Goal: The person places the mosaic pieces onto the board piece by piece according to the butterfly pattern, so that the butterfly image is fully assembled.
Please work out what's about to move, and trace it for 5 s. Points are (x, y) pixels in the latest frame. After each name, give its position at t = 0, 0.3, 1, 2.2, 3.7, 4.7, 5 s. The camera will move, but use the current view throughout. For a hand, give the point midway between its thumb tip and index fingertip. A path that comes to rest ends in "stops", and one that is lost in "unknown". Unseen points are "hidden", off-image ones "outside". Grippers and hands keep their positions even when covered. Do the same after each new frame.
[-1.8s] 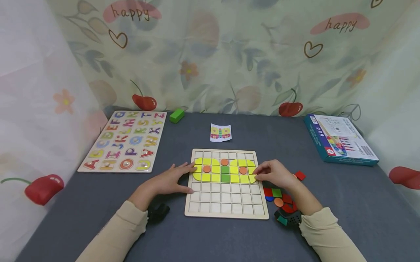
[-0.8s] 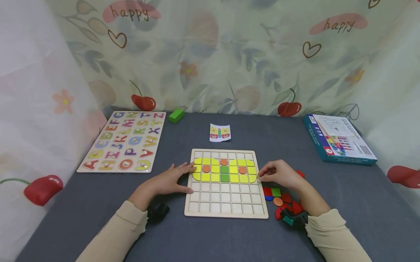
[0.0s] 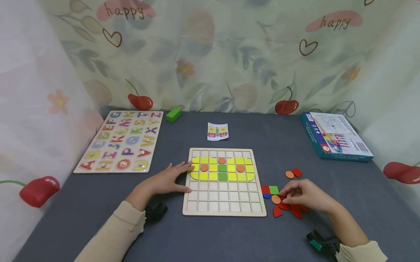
red quarter-circle tile: (277, 212) (277, 212) (278, 210) (252, 184) stops
right hand: (278, 194) (276, 202) (273, 206) (251, 180) (252, 184) (275, 176) (265, 186)

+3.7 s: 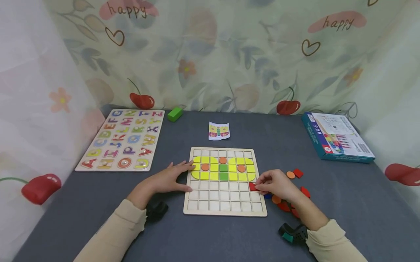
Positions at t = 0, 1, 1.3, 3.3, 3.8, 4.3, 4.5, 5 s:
red square tile: (266, 190) (266, 190) (266, 190) (244, 186) stops
right hand: (253, 185) (276, 176) (266, 186) (243, 181) (263, 169) (290, 166) (294, 167) (294, 171)

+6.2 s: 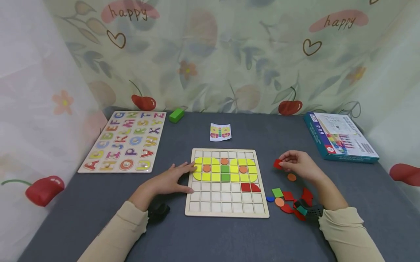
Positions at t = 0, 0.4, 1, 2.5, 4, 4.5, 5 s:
red square tile: (278, 164) (258, 166) (238, 181) (236, 186) stops
right hand: (277, 161) (257, 163) (238, 177) (236, 184) (274, 184) (276, 188) (276, 187)

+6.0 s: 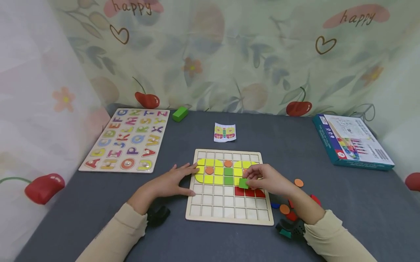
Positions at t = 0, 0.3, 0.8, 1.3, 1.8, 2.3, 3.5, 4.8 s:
green square tile: (243, 183) (233, 184) (230, 187) (229, 190) stops
red square tile: hidden hidden hidden hidden hidden hidden (295, 204) (234, 185)
right hand: (243, 179) (234, 180) (229, 183) (230, 186) (245, 188) (272, 191) (290, 199) (231, 181)

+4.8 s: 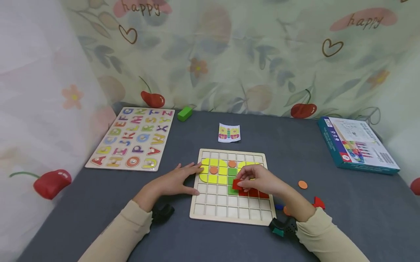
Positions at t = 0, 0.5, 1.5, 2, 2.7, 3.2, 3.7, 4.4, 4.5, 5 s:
red square tile: (238, 185) (223, 189) stops
red square tile: (319, 207) (319, 207) (319, 207) (319, 207) (319, 207) (319, 207) (318, 210) (313, 208) (313, 208) (302, 188)
right hand: (235, 181) (222, 184) (228, 186) (262, 183) (298, 194) (315, 205) (316, 211) (310, 205) (309, 205) (299, 184)

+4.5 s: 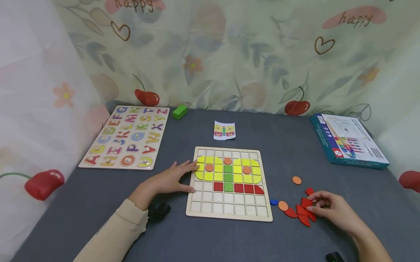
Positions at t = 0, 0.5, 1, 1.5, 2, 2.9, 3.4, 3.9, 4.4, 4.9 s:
red square tile: (306, 203) (296, 184) (261, 169) (237, 167) (214, 179) (208, 186) stops
right hand: (303, 200) (293, 180) (259, 165) (236, 164) (215, 174) (210, 182) (222, 179) (255, 182) (280, 195) (286, 207)

